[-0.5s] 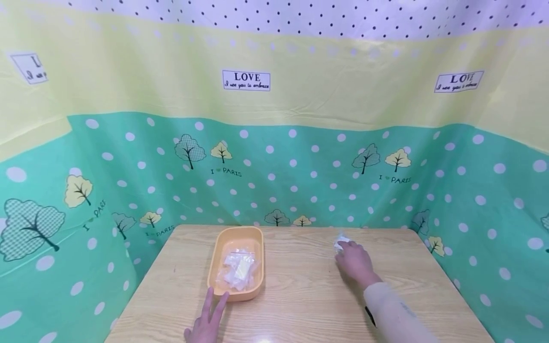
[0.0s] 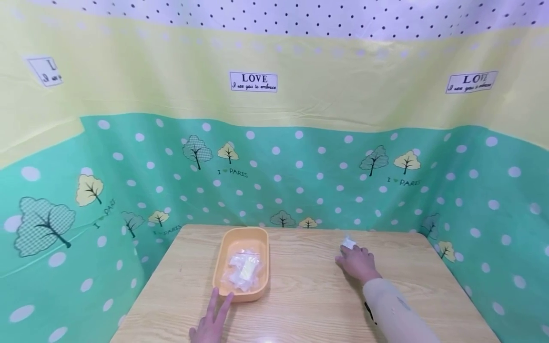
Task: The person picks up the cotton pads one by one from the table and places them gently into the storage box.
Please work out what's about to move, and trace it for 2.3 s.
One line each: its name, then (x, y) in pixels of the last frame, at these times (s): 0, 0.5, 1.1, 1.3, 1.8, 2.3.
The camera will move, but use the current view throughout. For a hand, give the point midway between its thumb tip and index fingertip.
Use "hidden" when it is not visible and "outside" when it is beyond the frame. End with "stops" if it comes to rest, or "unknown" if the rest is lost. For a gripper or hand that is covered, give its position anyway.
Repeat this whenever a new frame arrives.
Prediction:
white wrapped cotton pad: (348, 244) (347, 243) (326, 242) (305, 243) (261, 251) (260, 258)
right hand: (338, 254) (343, 253) (323, 252) (304, 253) (261, 263) (258, 270)

